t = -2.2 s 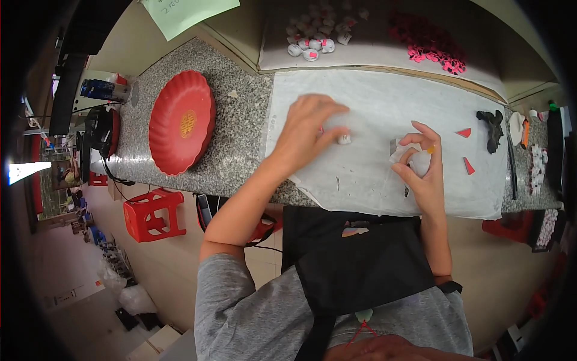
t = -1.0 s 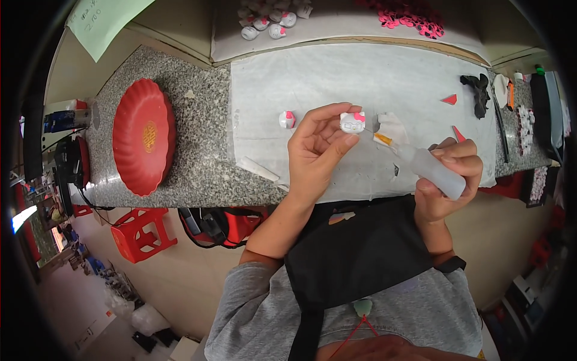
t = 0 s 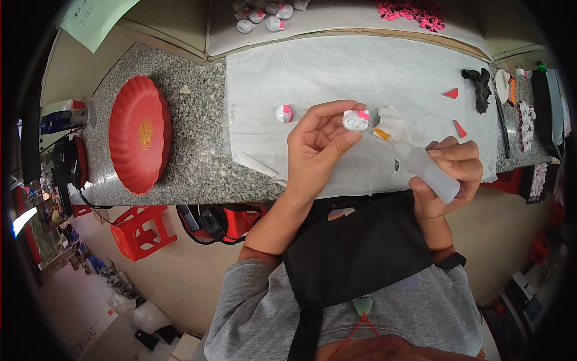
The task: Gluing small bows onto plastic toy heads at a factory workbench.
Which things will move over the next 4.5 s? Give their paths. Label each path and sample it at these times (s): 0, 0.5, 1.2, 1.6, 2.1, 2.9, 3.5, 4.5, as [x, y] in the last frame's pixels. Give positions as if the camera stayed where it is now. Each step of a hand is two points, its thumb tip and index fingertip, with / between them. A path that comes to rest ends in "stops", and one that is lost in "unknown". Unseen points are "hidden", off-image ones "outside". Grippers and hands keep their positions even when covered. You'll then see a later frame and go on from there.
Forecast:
translucent glue bottle with orange nozzle: [429, 172] [430, 175] [424, 168] [426, 51] [414, 9] [421, 133] [408, 135] [409, 141]
white plastic toy head: [356, 120] [357, 121] [356, 118] [331, 110] [335, 111] [361, 118] [365, 127] [371, 133]
left hand: [358, 137]/[350, 102] [361, 139]/[353, 103] [360, 135]/[357, 107] [338, 127]/[323, 96] [341, 127]/[328, 97] [359, 133]/[358, 106] [362, 141]/[362, 116] [363, 145]/[367, 121]
right hand: [401, 181]/[444, 164] [400, 185]/[443, 165] [397, 175]/[436, 158] [416, 57]/[419, 43] [398, 15]/[399, 4] [387, 137]/[392, 132] [377, 144]/[381, 121] [376, 145]/[377, 123]

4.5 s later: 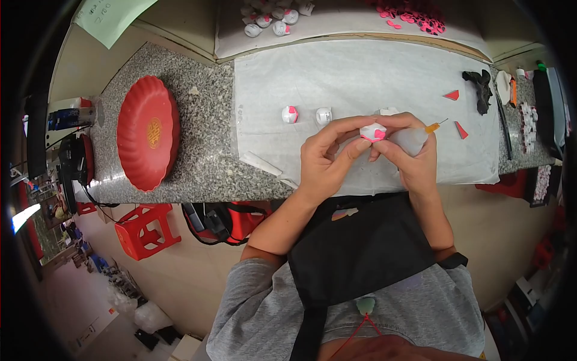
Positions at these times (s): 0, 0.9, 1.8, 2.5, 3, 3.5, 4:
translucent glue bottle with orange nozzle: [410, 140] [422, 126] [457, 125] [433, 168] [432, 169] [429, 170] [427, 172]
white plastic toy head: [373, 133] [324, 87] hidden [306, 102] stops
white plastic toy head: [281, 28] [281, 28] [354, 99] [360, 116] [360, 116] [363, 119] [364, 119]
left hand: [366, 144]/[369, 121] [329, 100]/[330, 81] [356, 116]/[353, 88] [359, 131]/[352, 97] [358, 130]/[353, 98] [362, 133]/[355, 100] [364, 133]/[361, 103]
right hand: [378, 145]/[379, 123] [395, 123]/[394, 95] [459, 138]/[465, 118] [404, 181]/[449, 160] [403, 177]/[449, 163] unknown

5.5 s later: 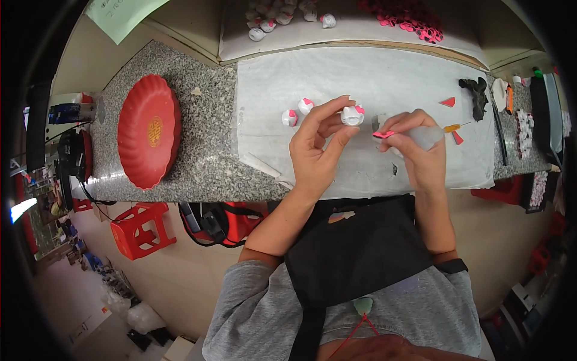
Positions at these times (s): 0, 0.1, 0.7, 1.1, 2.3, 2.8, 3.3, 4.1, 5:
translucent glue bottle with orange nozzle: [426, 137] [421, 139] [412, 138] [405, 144] [407, 140] [408, 139] [432, 132] [421, 129] [419, 165]
white plastic toy head: [352, 116] [354, 116] [362, 127] [368, 137] [371, 132] [370, 130] [323, 102] stops
white plastic toy head: hidden hidden hidden hidden hidden hidden hidden [344, 92] [352, 117]
small pink and black bow: [383, 134] [375, 137] [364, 135] [368, 144] [369, 139] [346, 119] [326, 103] stops
left hand: [354, 129]/[345, 102] [355, 130]/[347, 103] [364, 141]/[363, 117] [363, 147]/[365, 123] [366, 147]/[367, 124] [367, 142]/[370, 127] [334, 79]/[336, 67] [340, 95]/[345, 75] [354, 133]/[344, 101]
right hand: [393, 133]/[398, 130] [387, 139]/[393, 134] [378, 139]/[385, 128] [371, 150]/[373, 124] [378, 146]/[373, 123] [376, 144]/[376, 125] [405, 127]/[415, 93] [417, 142]/[416, 102] [394, 175]/[432, 156]

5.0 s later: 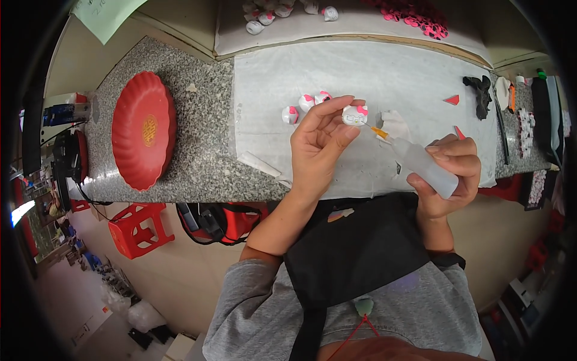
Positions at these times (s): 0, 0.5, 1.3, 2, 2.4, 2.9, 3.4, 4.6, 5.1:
translucent glue bottle with orange nozzle: [426, 167] [427, 168] [425, 170] [427, 167] [435, 47] [376, 11] [405, 118] [410, 141] [408, 144]
white plastic toy head: [355, 115] [356, 115] [358, 117] [360, 119] [339, 109] [332, 112] [346, 118] [368, 130] [375, 145]
small pink and black bow: hidden hidden hidden hidden hidden hidden [370, 119] [373, 138] [376, 153]
left hand: [358, 131]/[347, 97] [359, 133]/[350, 98] [362, 135]/[353, 100] [361, 134]/[357, 107] [345, 126]/[329, 95] [338, 127]/[327, 100] [343, 130]/[335, 101] [365, 144]/[365, 117] [366, 155]/[372, 133]
right hand: [399, 177]/[440, 158] [400, 177]/[439, 159] [396, 178]/[436, 160] [403, 173]/[438, 155] [422, 50]/[425, 43] [382, 20]/[381, 7] [381, 126]/[379, 120] [381, 141]/[390, 130] [375, 160]/[377, 136]

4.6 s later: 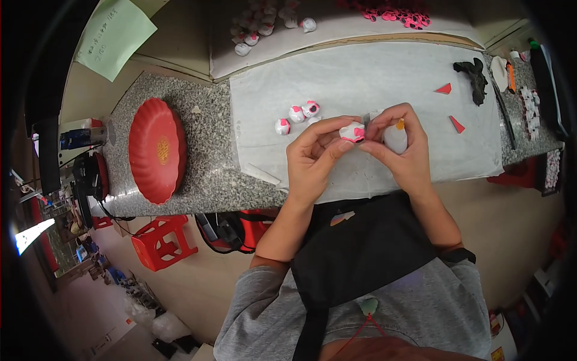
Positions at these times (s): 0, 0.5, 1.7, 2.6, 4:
translucent glue bottle with orange nozzle: [396, 137] [393, 141] [416, 124] [448, 114] [405, 167]
white plastic toy head: [352, 132] [362, 146] [333, 115] [337, 124] hidden
white plastic toy head: [308, 24] [308, 24] [308, 24] [332, 97] [339, 122]
small pink and black bow: [358, 139] [362, 153] hidden hidden hidden
left hand: [351, 145]/[348, 120] [352, 156]/[355, 134] [338, 126]/[341, 111] [336, 107]/[332, 88] [342, 137]/[331, 106]
right hand: [366, 140]/[374, 129] [362, 160]/[362, 137] [391, 126]/[390, 93] [448, 125]/[451, 104] [379, 177]/[415, 157]

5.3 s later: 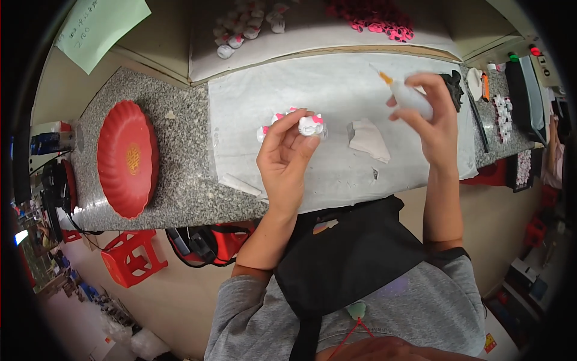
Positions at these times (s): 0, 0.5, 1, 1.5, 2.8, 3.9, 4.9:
translucent glue bottle with orange nozzle: [411, 99] [371, 22] [399, 130] [390, 136] [385, 146] [384, 153] [398, 131]
white plastic toy head: [311, 125] [316, 127] [326, 125] [342, 133] [354, 148] [352, 153] [308, 94]
white plastic toy head: [225, 51] [225, 51] [225, 51] [225, 51] [225, 51] [225, 51] [240, 54]
small pink and black bow: hidden hidden [359, 139] [344, 139] [352, 155] hidden [312, 95]
left hand: [319, 141]/[303, 111] [321, 141]/[305, 112] [330, 141]/[320, 113] [341, 147]/[340, 123] [347, 159]/[350, 138] [348, 161]/[348, 141] [244, 64]/[246, 52]
right hand: [402, 106]/[414, 87] [363, 28]/[373, 23] [370, 137]/[373, 131] [358, 141]/[362, 136] [354, 160]/[353, 137] [358, 163]/[356, 143] [396, 140]/[395, 112]

